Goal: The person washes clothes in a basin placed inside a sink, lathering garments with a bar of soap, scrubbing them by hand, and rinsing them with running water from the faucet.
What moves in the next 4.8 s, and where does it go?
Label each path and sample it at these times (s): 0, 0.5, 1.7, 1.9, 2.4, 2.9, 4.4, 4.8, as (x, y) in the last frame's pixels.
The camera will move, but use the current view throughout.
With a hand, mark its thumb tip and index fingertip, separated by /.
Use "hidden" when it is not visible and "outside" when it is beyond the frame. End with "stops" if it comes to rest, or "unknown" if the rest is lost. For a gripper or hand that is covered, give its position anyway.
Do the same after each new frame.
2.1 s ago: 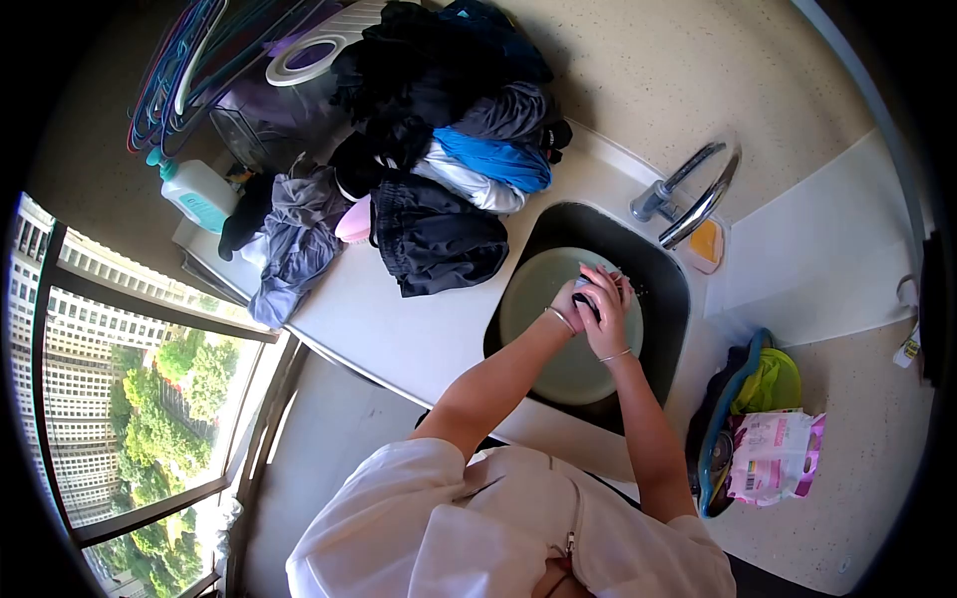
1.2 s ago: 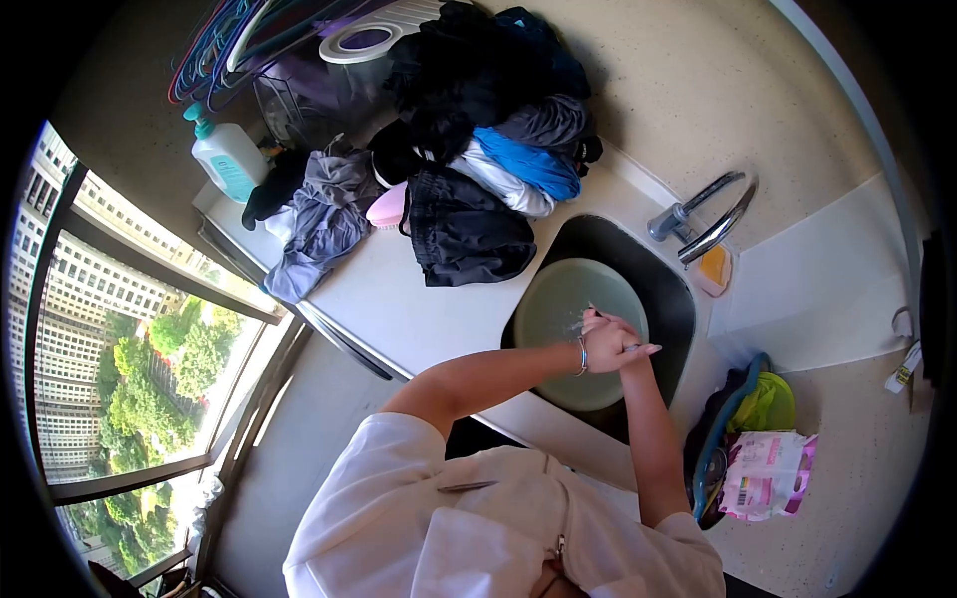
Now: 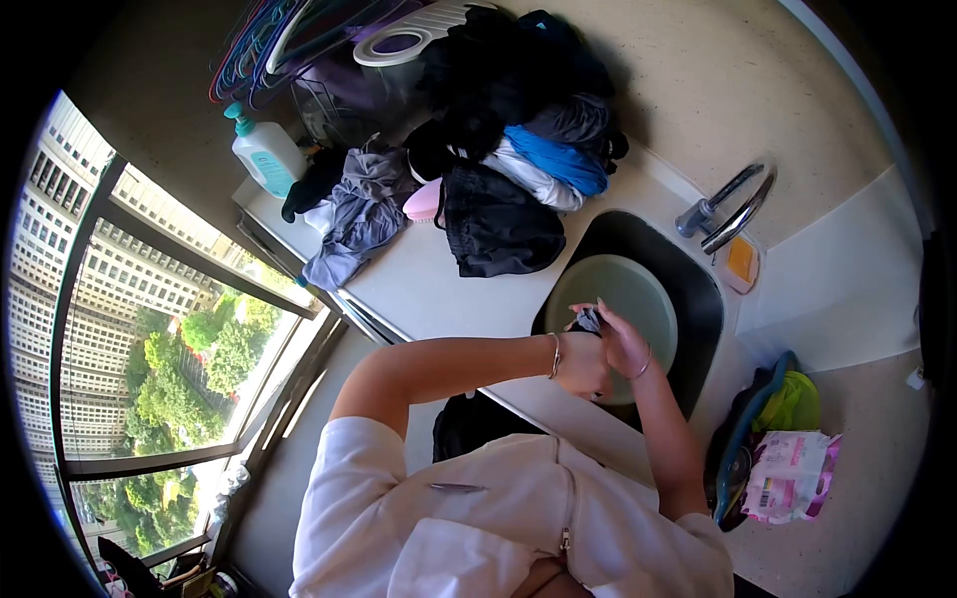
small black and white striped garment: (588, 320) hidden (469, 236) (610, 223) (631, 176) stops
gray underwear: (374, 179) (374, 179) (374, 179) (374, 179) (374, 179) (374, 179) (673, 191) (749, 290)
left hand: (592, 391)/(592, 385) (467, 241)/(452, 246) (478, 248)/(479, 220) (609, 232)/(622, 209) (652, 225)/(666, 204) (406, 221)/(410, 209) (715, 48)/(676, 9) (797, 213)/(796, 223)
right hand: (597, 308)/(580, 318) (640, 367)/(630, 363) (676, 395)/(666, 388) (682, 405)/(673, 397) (691, 414)/(682, 407) (652, 344)/(660, 324) (665, 346)/(674, 341) (706, 328)/(755, 340)

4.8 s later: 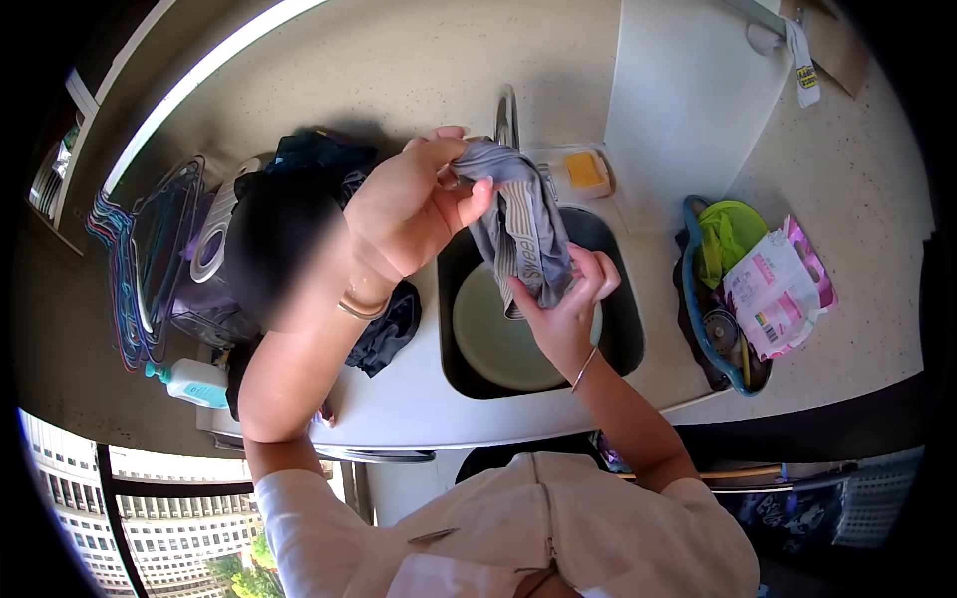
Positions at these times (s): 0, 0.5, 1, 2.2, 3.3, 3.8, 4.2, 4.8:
gray underwear: (520, 221) (524, 261) (569, 280) (526, 300) (520, 309) (517, 319) (514, 310) (522, 329)
left hand: (459, 138)/(474, 143) (459, 208)/(467, 190) (556, 284)/(548, 247) (556, 318)/(549, 316) (526, 313)/(523, 316) (498, 302)/(501, 305) (502, 268)/(508, 277) (522, 307)/(516, 307)
right hand: (527, 278)/(571, 249) (604, 209)/(591, 197) (580, 188)/(565, 184) (640, 306)/(633, 308) (557, 177)/(590, 159) (563, 178)/(598, 164) (565, 172)/(599, 160) (572, 161)/(598, 161)

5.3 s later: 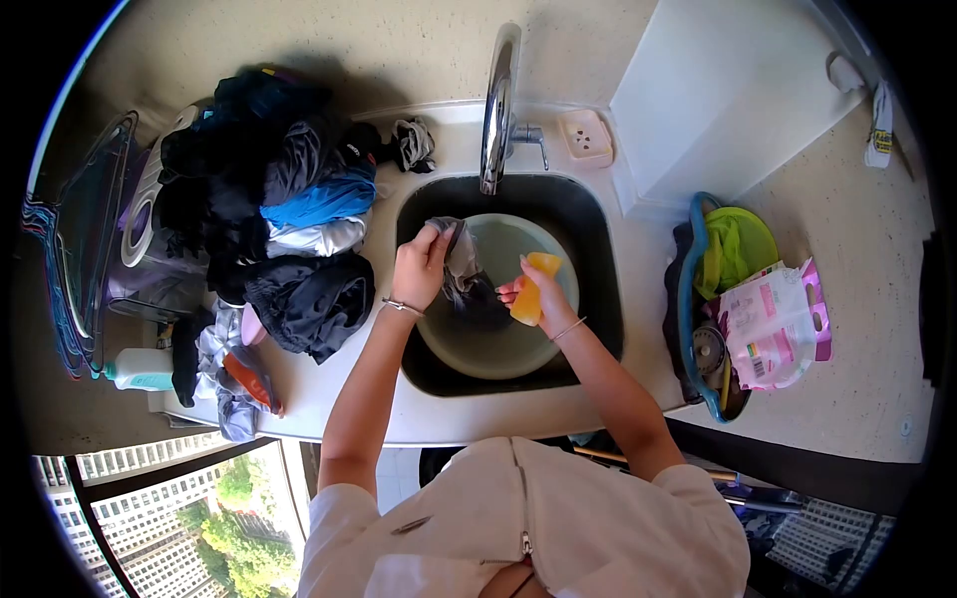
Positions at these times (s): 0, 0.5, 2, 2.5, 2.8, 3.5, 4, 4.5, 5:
gray underwear: (465, 277) (461, 273) (469, 297) (491, 299) (515, 295) (500, 365) (503, 333) (487, 334) (550, 308)
yellow-orange soap bar: (534, 287) (541, 274) (608, 308) (616, 355) (576, 287) (480, 296) (517, 269) (569, 305) (511, 318)
left hand: (450, 233)/(443, 240) (445, 254)/(443, 233) (451, 241)/(464, 253) (500, 261)/(510, 273) (482, 256)/(526, 259) (425, 277)/(503, 269) (446, 269)/(525, 270) (476, 308)/(441, 307) (466, 285)/(513, 273)
right hand: (528, 257)/(521, 281) (547, 244)/(530, 272) (601, 287)/(578, 280) (609, 330)/(599, 328) (557, 282)/(584, 252) (465, 302)/(474, 260) (497, 265)/(515, 236) (578, 257)/(567, 258) (477, 304)/(525, 260)

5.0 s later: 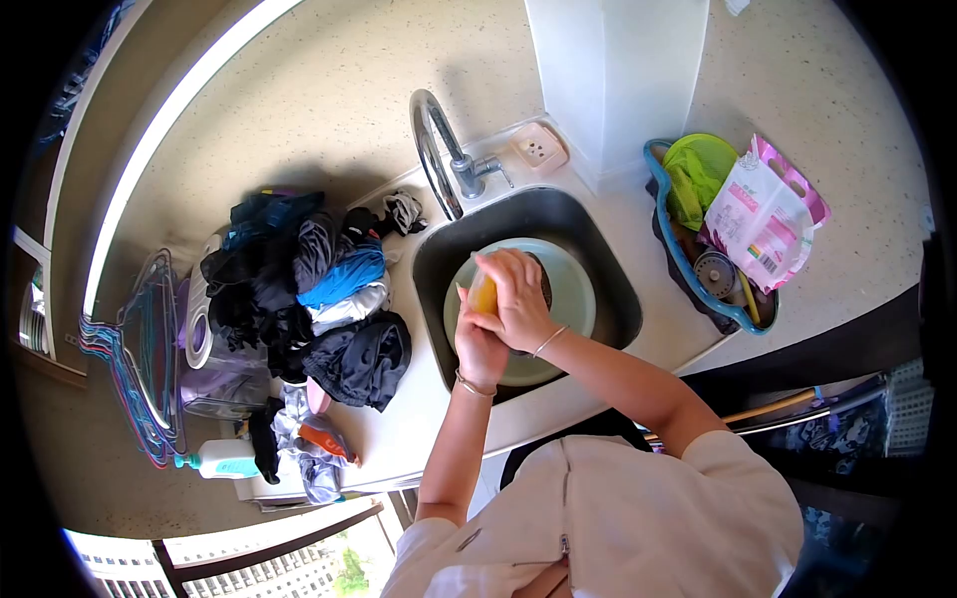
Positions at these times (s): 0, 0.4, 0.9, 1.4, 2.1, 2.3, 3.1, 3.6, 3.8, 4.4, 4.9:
gray underwear: (535, 287) (505, 323) (485, 286) (483, 259) (511, 309) (489, 287) (499, 306) (471, 304) (471, 295) (489, 298) (505, 317)
yellow-orange soap bar: (484, 295) (504, 276) (534, 350) (483, 302) (508, 263) (498, 299) (528, 144) stops
left hand: (459, 293)/(496, 272) (459, 291)/(499, 270) (432, 285)/(473, 256) (456, 274)/(487, 258) (481, 304)/(503, 283) (479, 305)/(503, 283) (473, 276)/(492, 295) (456, 284)/(460, 276) (461, 279)/(465, 271) (468, 289)/(491, 294) (490, 304)/(506, 298)
right hand: (470, 302)/(488, 253) (485, 278)/(497, 240) (544, 294)/(547, 306) (466, 306)/(479, 264) (490, 268)/(504, 248) (486, 301)/(495, 276) (511, 136)/(523, 116) (502, 151)/(509, 154) (499, 240)/(500, 270) (470, 306)/(496, 316) (476, 314)/(498, 328)

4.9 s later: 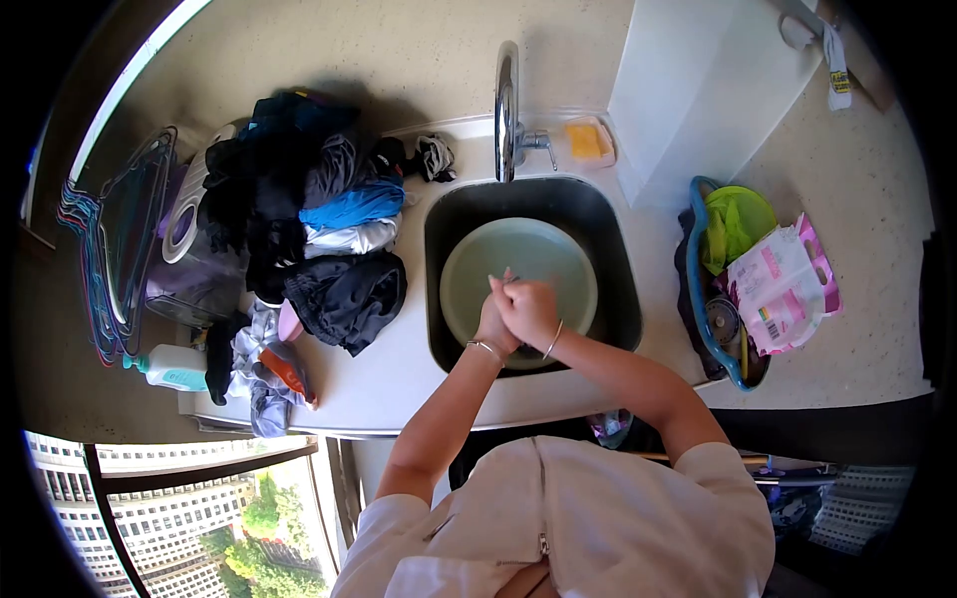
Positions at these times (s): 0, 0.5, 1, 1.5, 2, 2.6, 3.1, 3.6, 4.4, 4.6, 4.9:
gray underwear: (517, 296) (526, 318) (511, 305) (521, 322) (518, 317) (536, 337) (548, 282) (536, 291) (492, 262) (475, 284) (501, 281)
left hand: (502, 278)/(521, 277) (512, 282)/(529, 283) (494, 246)/(496, 267) (524, 288)/(535, 288) (508, 274)/(525, 279) (523, 260)/(541, 270) (526, 271)/(543, 279) (507, 272)/(528, 280) (468, 257)/(475, 258) (493, 277)/(491, 273) (494, 266)/(513, 264)
right hand: (492, 284)/(509, 305) (512, 261)/(523, 286) (532, 278)/(512, 293) (495, 271)/(516, 289) (501, 267)/(516, 285) (510, 278)/(525, 292) (518, 276)/(528, 297) (516, 247)/(529, 274) (504, 258)/(502, 235) (466, 303)/(484, 284) (488, 257)/(496, 263)

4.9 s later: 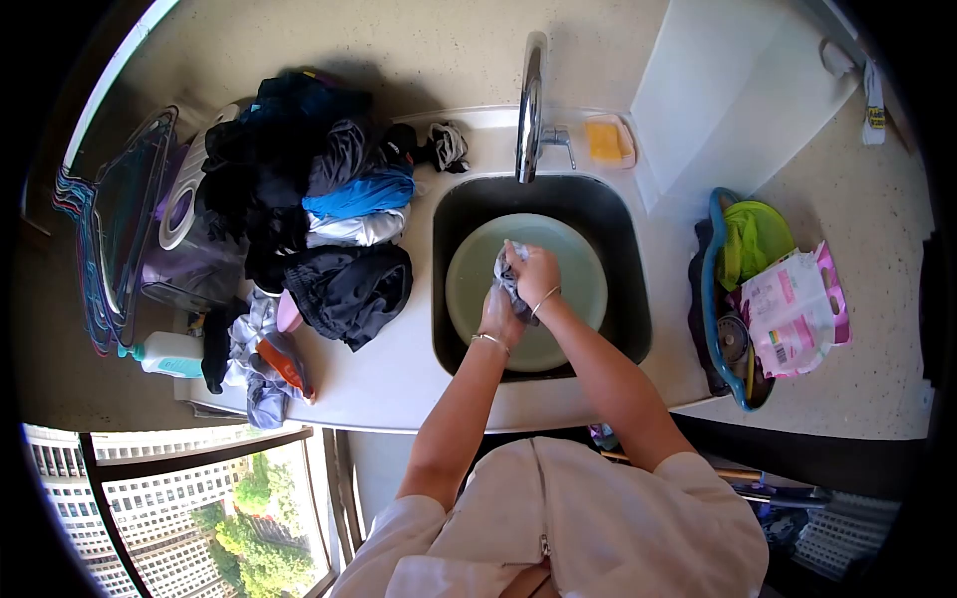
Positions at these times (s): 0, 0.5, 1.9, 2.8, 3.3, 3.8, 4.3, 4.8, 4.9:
gray underwear: (511, 283) (519, 292) (514, 320) (517, 293) (482, 305) (519, 296) stops
left hand: (504, 266)/(525, 264) (508, 276)/(515, 278) (488, 305)/(491, 310) (501, 285)/(505, 292) (493, 283)/(507, 290) (496, 284)/(510, 284) (495, 290)/(503, 296) (491, 287)/(507, 279) (490, 287)/(504, 279)
right hand: (500, 257)/(508, 263) (523, 257)/(531, 253) (517, 284)/(525, 285) (533, 269)/(536, 263) (484, 295)/(480, 289) (526, 274)/(536, 266) (516, 274)/(520, 263) (505, 274)/(518, 260) (516, 283)/(532, 262)

